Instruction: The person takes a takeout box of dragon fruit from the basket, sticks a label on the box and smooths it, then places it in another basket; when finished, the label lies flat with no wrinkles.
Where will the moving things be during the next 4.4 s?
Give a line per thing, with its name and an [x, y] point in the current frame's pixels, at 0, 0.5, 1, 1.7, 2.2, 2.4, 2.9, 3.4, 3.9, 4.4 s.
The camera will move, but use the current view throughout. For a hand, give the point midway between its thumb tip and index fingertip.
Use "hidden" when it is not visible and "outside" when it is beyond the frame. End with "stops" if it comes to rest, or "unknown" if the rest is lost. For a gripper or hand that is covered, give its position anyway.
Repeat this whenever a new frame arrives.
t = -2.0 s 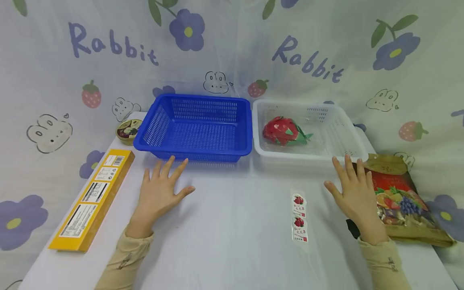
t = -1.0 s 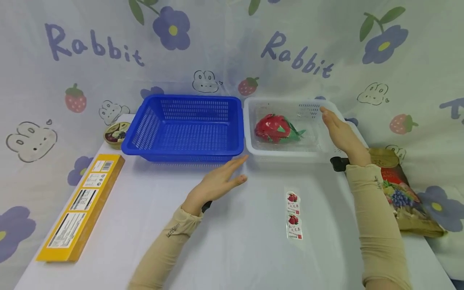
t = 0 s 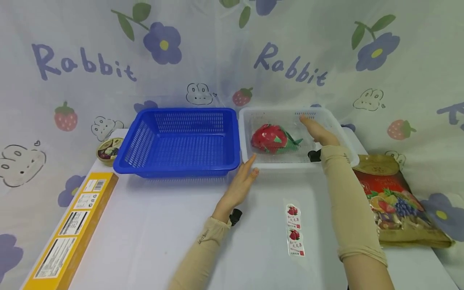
clear plastic box of dragon fruit: [281, 139] [281, 139] [281, 139] [279, 134] [280, 133] [280, 134] [285, 132] [290, 131] [294, 136] [279, 146]
right hand: [298, 116] [296, 121] [298, 127] [304, 119] [306, 116] [307, 116] [315, 115] [324, 114] [336, 120] [325, 128]

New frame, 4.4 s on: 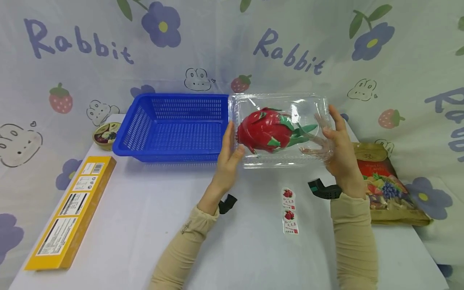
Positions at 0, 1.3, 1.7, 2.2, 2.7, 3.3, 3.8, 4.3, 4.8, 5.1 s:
clear plastic box of dragon fruit: [280, 130] [228, 176] [227, 191] [226, 202] [226, 207] stops
dragon fruit label sticker: [290, 222] [290, 222] [290, 222] [290, 222] [290, 222] [290, 222] [290, 222] [289, 217] [280, 198] [263, 200]
label backing strip with a sticker: [289, 212] [289, 212] [289, 212] [289, 212] [289, 212] [289, 212] [289, 212] [285, 207] [282, 187] [262, 186]
left hand: [233, 130] [179, 161] [181, 174] [185, 185] [185, 190] [185, 192] unknown
right hand: [324, 114] [269, 168] [265, 183] [262, 195] [259, 200] [267, 188] [289, 183] [285, 192] [290, 176] [272, 173]

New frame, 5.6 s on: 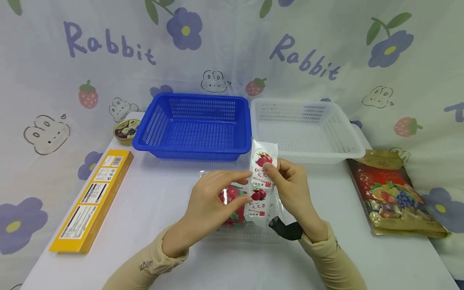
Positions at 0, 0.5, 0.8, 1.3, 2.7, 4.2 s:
dragon fruit label sticker: [257, 203] [258, 197] [256, 203] [266, 196] [241, 188] [243, 198]
label backing strip with a sticker: [260, 187] [263, 180] [262, 188] [289, 170] [300, 200] [300, 200]
left hand: [247, 189] [250, 191] [251, 196] [252, 204] [234, 189] [235, 226]
right hand: [263, 173] [262, 175] [263, 174] [294, 161] [288, 174] [245, 204]

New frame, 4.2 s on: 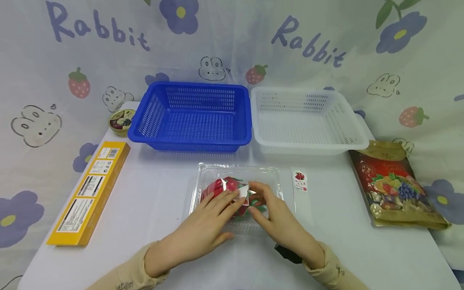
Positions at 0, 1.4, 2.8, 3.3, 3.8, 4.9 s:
left hand: [235, 221] [235, 213] [238, 206] [237, 200] [216, 197] [196, 195]
right hand: [244, 199] [245, 209] [244, 203] [237, 193] [248, 191] [269, 192]

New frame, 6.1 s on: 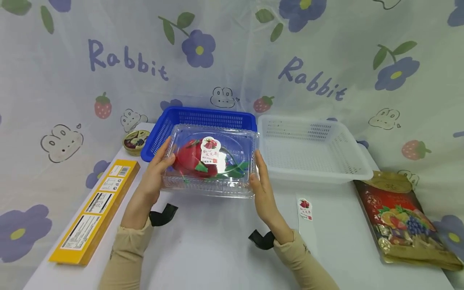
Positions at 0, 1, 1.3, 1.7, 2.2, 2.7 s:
clear plastic box of dragon fruit: [212, 160] [210, 132] [210, 125] [208, 116] [207, 130] [207, 133]
dragon fruit label sticker: [210, 151] [213, 121] [211, 114] [209, 105] [209, 119] [209, 123]
left hand: [164, 145] [173, 112] [173, 107] [174, 101] [177, 116] [179, 122]
right hand: [251, 161] [247, 146] [244, 151] stops

